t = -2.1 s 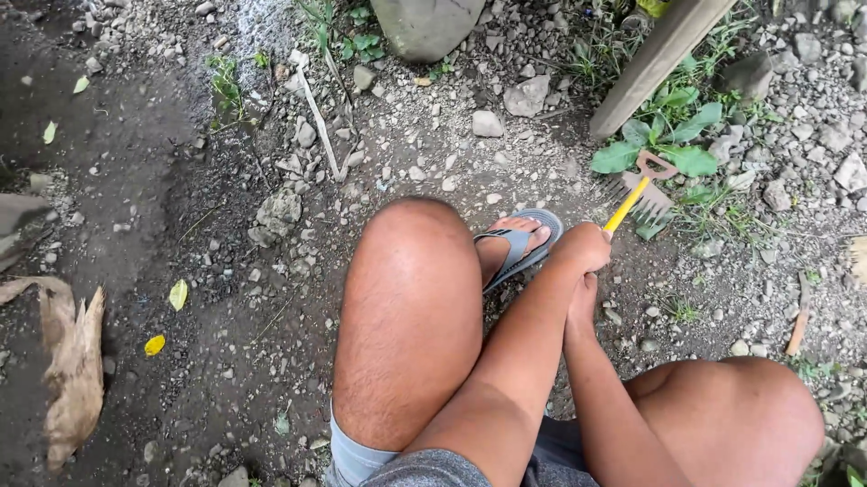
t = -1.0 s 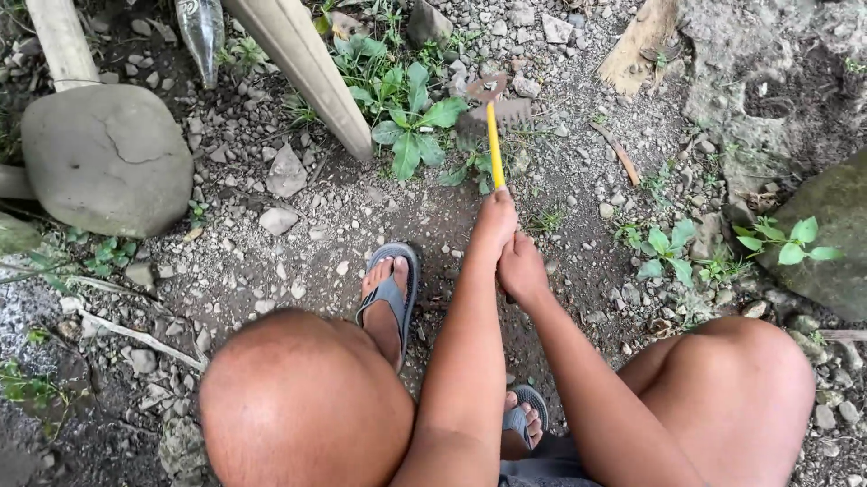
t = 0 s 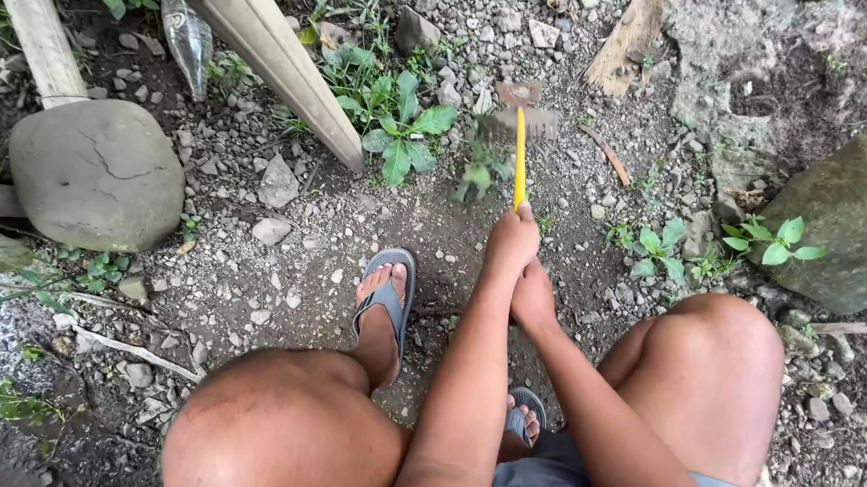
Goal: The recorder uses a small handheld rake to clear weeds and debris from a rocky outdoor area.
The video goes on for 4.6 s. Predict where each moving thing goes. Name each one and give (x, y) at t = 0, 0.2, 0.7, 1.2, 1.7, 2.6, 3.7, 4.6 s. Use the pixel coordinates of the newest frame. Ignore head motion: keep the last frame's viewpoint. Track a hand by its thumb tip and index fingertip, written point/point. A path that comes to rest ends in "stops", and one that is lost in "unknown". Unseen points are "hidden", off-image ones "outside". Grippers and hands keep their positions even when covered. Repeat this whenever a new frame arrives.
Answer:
hand rake with yellow handle: (520, 192) (495, 177) (495, 201) (497, 196) (480, 191) (497, 201) (475, 196) (484, 201)
broad-leaved weed clump: (481, 172) (466, 175) (466, 175) (473, 171) (467, 168) (469, 174) (478, 161) (468, 160)
left hand: (521, 202)/(521, 221) (501, 190)/(507, 207) (503, 211)/(512, 232) (503, 205)/(509, 227) (489, 201)/(498, 219) (505, 204)/(516, 238) (487, 203)/(485, 219) (494, 207)/(496, 226)
right hand: (507, 261)/(511, 260) (499, 245)/(505, 240) (497, 260)/(512, 257) (491, 261)/(498, 258) (491, 253)/(503, 250) (507, 256)/(511, 264) (482, 254)/(496, 254) (493, 259)/(501, 255)

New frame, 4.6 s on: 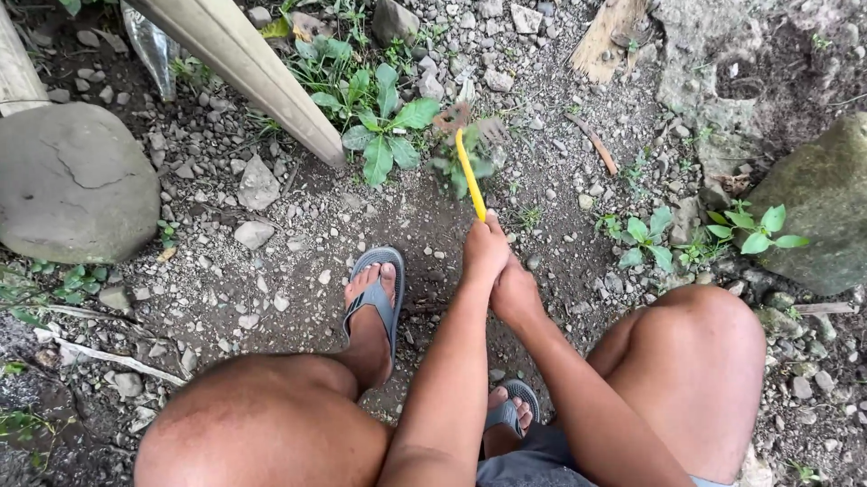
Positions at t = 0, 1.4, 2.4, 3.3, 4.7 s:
hand rake with yellow handle: (478, 204) (476, 207) (505, 211) (501, 251) (529, 232)
broad-leaved weed clump: (461, 165) (459, 182) (489, 181) (473, 198) (501, 161)
left hand: (489, 210)/(491, 228) (484, 206)/(485, 225) (512, 211)/(515, 231) (463, 162)/(448, 176) (468, 143)/(472, 140)
right hand: (490, 265)/(498, 259) (486, 266)/(487, 265) (511, 275)/(518, 283) (502, 284)/(504, 305) (524, 265)/(509, 291)

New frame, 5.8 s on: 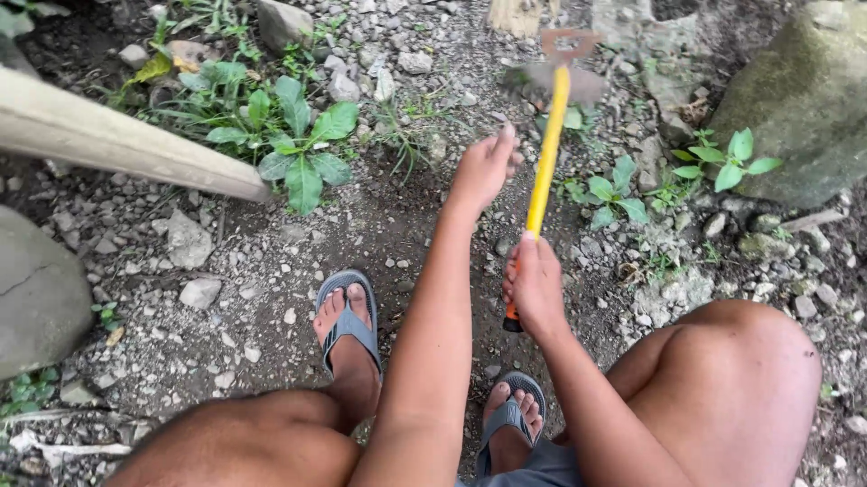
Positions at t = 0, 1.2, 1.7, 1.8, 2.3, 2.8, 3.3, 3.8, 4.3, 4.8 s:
hand rake with yellow handle: (540, 193) (433, 169) (426, 175) (430, 173) (453, 201) (468, 213) (519, 195) (516, 187) (427, 141) (447, 197)
long-bladed grass tuft: (404, 142) (404, 142) (382, 153) (379, 152) (375, 156) (375, 156) (445, 145) (434, 139) (518, 69) (518, 69)
left hand: (512, 134)/(515, 158) (438, 173)/(446, 194) (432, 181)/(443, 202) (436, 179)/(445, 200) (458, 202)/(462, 224) (436, 148)/(386, 132) (457, 173)/(446, 172) (471, 126)/(467, 125) (435, 151)/(432, 151) (461, 215)/(467, 225)
right hand: (532, 233)/(519, 255) (436, 226)/(441, 231) (433, 237)/(443, 230) (436, 238)/(449, 234) (463, 257)/(465, 264) (473, 249)/(470, 271) (505, 230)/(494, 256) (510, 225)/(498, 250) (430, 192)/(437, 193) (450, 232)/(452, 238)

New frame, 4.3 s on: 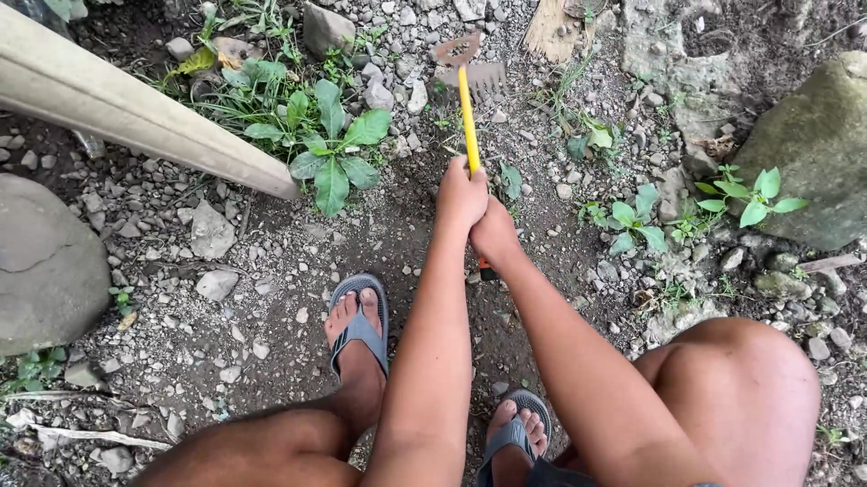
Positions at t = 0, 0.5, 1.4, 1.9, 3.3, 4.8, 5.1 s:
hand rake with yellow handle: (473, 156) (487, 212) (494, 207) (473, 184) (546, 235) (543, 241) (542, 250)
small pale stone: hidden hidden (472, 199) hidden hidden hidden (466, 234)
left hand: (481, 166)/(476, 166) (497, 231)/(501, 241) (504, 215)/(501, 230) (485, 193)/(482, 206) (493, 193)/(491, 177) (482, 293)/(487, 247) (461, 237)/(455, 229)
right hand: (472, 206)/(476, 208) (491, 247)/(489, 253) (493, 260)/(502, 260) (484, 229)/(487, 234) (544, 268)/(543, 285) (546, 268)/(542, 277) (535, 279)/(535, 272)

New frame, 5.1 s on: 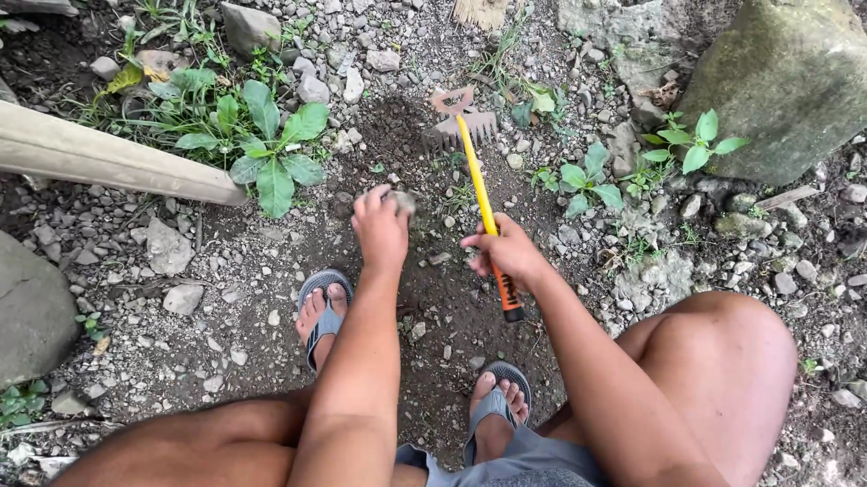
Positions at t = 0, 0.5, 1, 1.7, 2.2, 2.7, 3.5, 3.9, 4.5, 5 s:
hand rake with yellow handle: (485, 210) (551, 195) (474, 190) (497, 226) (503, 246) (510, 194) (487, 210) (518, 199) (521, 202) (472, 207)
small pale stone: (402, 203) (403, 207) (403, 207) (403, 207) (403, 207) (403, 207) (391, 140) (403, 194) stops
small grass tuft: (461, 198) (461, 198) (464, 210) (467, 226) (449, 214) (460, 64) hidden hidden hidden hidden
left hand: (407, 209)/(400, 201) (471, 56)/(449, 46) (486, 188)/(480, 201) (501, 222)/(500, 242) (460, 222)/(438, 215) (446, 156)/(436, 152) (396, 142)/(396, 139) (481, 166)/(478, 143) (538, 148)/(526, 168) (483, 170)/(486, 186)
right hand: (481, 239)/(481, 233) (538, 213)/(533, 238) (503, 241)/(499, 251) (521, 269)/(523, 292) (503, 261)/(498, 289) (510, 206)/(500, 230) (478, 222)/(478, 245) (500, 210)/(501, 231) (509, 217)/(508, 222) (466, 206)/(456, 218)

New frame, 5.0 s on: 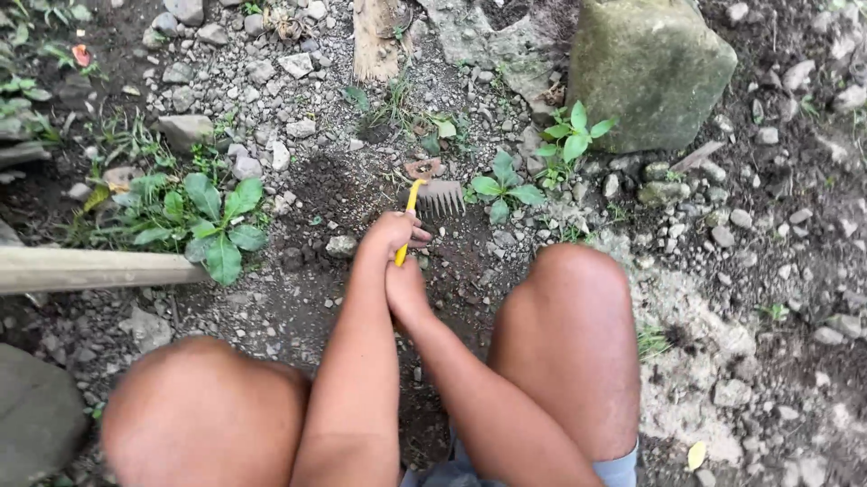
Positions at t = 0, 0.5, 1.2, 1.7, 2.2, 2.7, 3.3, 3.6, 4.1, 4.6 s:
hand rake with yellow handle: (402, 249) (450, 208) (502, 258) (506, 247) (508, 262) (513, 268) (509, 274) (512, 247) (507, 281) (511, 298)
green leafy rosette weed: (504, 188) (504, 188) (504, 188) (504, 188) (497, 220) (492, 230) (500, 216) (500, 216) (510, 236) (503, 247)
left hand: (413, 211)/(422, 225) (455, 175)/(461, 185) (502, 266)/(495, 273) (507, 255)/(507, 268) (506, 266)/(505, 285) (512, 272)/(510, 292) (512, 238)/(492, 240) (520, 254)/(516, 255) (513, 294)/(504, 297) (502, 263)/(487, 255)
right hand: (381, 253)/(380, 265) (440, 234)/(437, 240) (474, 293)/(486, 291) (485, 279)/(501, 278) (480, 297)/(493, 298) (493, 307)/(498, 308) (501, 290)/(496, 306) (491, 283)/(502, 281) (497, 303)/(493, 308) (506, 313)/(499, 330)

